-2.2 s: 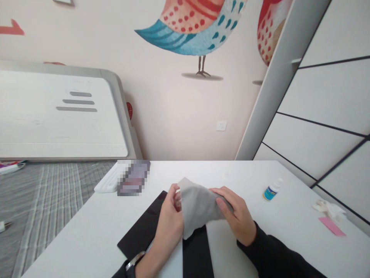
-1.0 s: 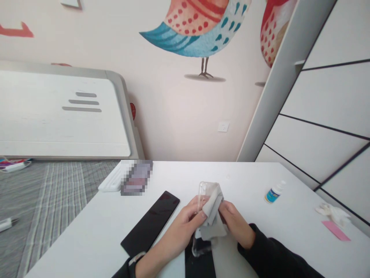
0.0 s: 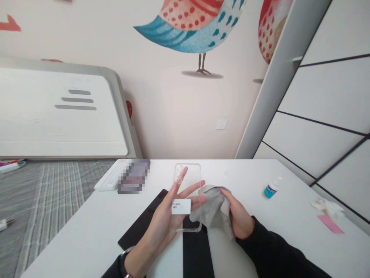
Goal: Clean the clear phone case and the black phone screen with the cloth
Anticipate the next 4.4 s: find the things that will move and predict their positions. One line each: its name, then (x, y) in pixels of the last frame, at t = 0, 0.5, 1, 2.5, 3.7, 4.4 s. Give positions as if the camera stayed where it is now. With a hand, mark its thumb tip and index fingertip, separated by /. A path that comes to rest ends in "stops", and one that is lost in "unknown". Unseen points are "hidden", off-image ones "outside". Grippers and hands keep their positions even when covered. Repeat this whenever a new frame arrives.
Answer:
grey cleaning cloth: (214, 208) (220, 211) hidden (199, 210) (192, 219) (202, 206)
clear phone case: (187, 198) (193, 227) (196, 220) (190, 214) (190, 219) (192, 238)
left hand: (175, 180)/(185, 171) (203, 205)/(200, 204) (193, 192)/(196, 183) (189, 186)/(200, 182) (190, 187)/(202, 186) (199, 196)/(213, 198)
right hand: (217, 188)/(207, 191) (218, 187)/(214, 196) unknown

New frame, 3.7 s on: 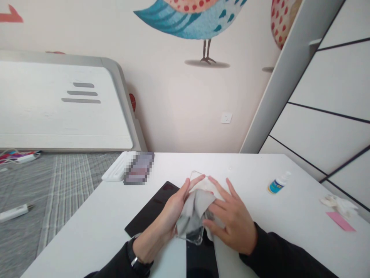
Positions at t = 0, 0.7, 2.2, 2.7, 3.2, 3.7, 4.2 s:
grey cleaning cloth: (195, 210) (205, 198) hidden (210, 235) (225, 203) (226, 199) (220, 199)
clear phone case: (193, 210) (196, 229) (200, 210) (200, 206) (206, 213) (209, 210) (207, 213)
left hand: (193, 180)/(205, 179) (203, 189)/(217, 191) (205, 190)/(205, 174) (205, 188)/(202, 169) (212, 199)/(209, 175) (213, 195)/(213, 179) (210, 196)/(217, 190)
right hand: (201, 226)/(201, 215) (212, 205)/(207, 202) unknown

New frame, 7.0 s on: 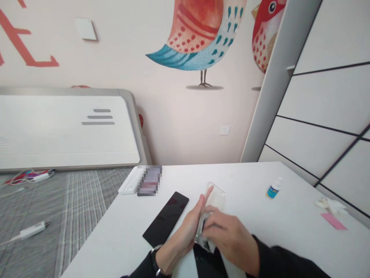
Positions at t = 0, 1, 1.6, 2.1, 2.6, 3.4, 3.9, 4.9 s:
grey cleaning cloth: (206, 230) (207, 210) (206, 212) (196, 253) (203, 218) outside outside (200, 272)
clear phone case: (210, 215) (208, 240) (209, 248) (193, 239) (215, 257) (195, 242) (202, 259) (200, 265)
left hand: (209, 195)/(218, 193) (200, 211)/(209, 199) (194, 214)/(207, 203) (183, 214)/(193, 198) (194, 224)/(206, 211) (183, 224)/(189, 208) (185, 238)/(199, 214) (185, 227)/(195, 213)
right hand: (212, 217)/(207, 225) (211, 220)/(203, 224) (206, 237)/(197, 236) (201, 263)/(194, 264) (207, 242)/(199, 244) (205, 263)/(200, 270) outside outside

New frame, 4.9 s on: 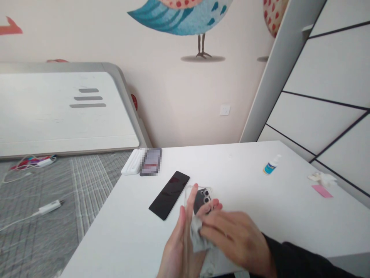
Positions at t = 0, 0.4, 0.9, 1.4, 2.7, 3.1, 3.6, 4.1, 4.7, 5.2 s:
grey cleaning cloth: (199, 234) (221, 175) (227, 174) (227, 174) (227, 174) (227, 174) (227, 174) (227, 174) (225, 174) (205, 194)
clear phone case: (199, 229) (184, 229) (178, 239) (194, 238) (194, 235) (220, 243) (219, 242) (215, 227) (201, 220) (200, 215)
black phone with rounded corners: (203, 208) (203, 208) (204, 216) (238, 215) (223, 251) (220, 243) (219, 242) (215, 227) (201, 220) (201, 216)
left hand: (185, 200)/(195, 189) (166, 201)/(179, 189) (165, 220)/(160, 204) (193, 247)/(192, 213) (200, 259)/(197, 223) (200, 253)/(195, 218) (196, 231)/(194, 211) (224, 264)/(219, 245) (193, 238)/(191, 213) (201, 246)/(190, 213)
right hand: (201, 239)/(197, 242) (224, 178)/(218, 178) (200, 246)/(205, 207) (248, 230)/(237, 212) (251, 274)/(223, 242) outside/(226, 219) outside/(231, 227) (236, 244)/(222, 234) (228, 181)/(229, 179) (209, 197)/(207, 199)

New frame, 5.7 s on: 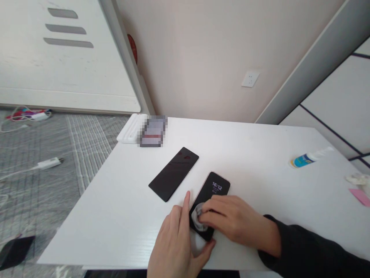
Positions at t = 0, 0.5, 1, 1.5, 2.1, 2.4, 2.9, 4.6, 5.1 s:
grey cleaning cloth: (199, 217) (206, 195) (215, 180) (199, 218) (213, 201) (205, 196) (205, 224) (251, 167) (253, 172)
clear phone case: (209, 205) (209, 205) (209, 205) (209, 205) (209, 205) (209, 205) (209, 205) (209, 205) (182, 197)
black phone with rounded corners: (209, 205) (208, 205) (208, 204) (208, 205) (208, 205) (207, 204) (208, 203) (182, 193) (181, 196)
black phone with square corners: (174, 174) (174, 174) (174, 174) (174, 174) (174, 174) (174, 174) (174, 174) hidden (208, 202)
right hand: (208, 205)/(206, 207) (212, 198)/(208, 199) (213, 200)/(210, 201) (205, 208)/(204, 212) (216, 206)/(214, 208) (205, 203)/(203, 206) (215, 205)/(211, 208) (252, 167)/(246, 161) (258, 166)/(252, 165)

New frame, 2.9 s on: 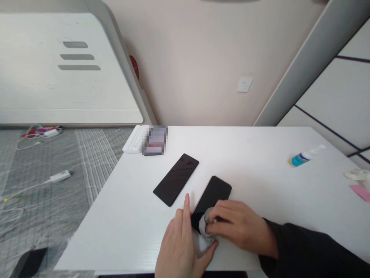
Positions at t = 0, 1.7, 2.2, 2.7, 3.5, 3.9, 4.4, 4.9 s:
grey cleaning cloth: (206, 225) (247, 169) (248, 173) (245, 182) (303, 262) (291, 257) (267, 194) (252, 205)
clear phone case: (210, 206) (210, 206) (184, 201) (179, 198) stops
black phone with rounded corners: (210, 206) (184, 198) (183, 200) (179, 198) stops
black phone with square corners: (176, 179) hidden (211, 205) (209, 197) (206, 185) stops
right hand: (215, 207)/(213, 210) (250, 168)/(244, 163) (255, 167)/(250, 167) (259, 178)/(253, 179) (335, 257)/(302, 230) (335, 236)/(322, 210) (314, 212)/(303, 211) (256, 197)/(253, 170)

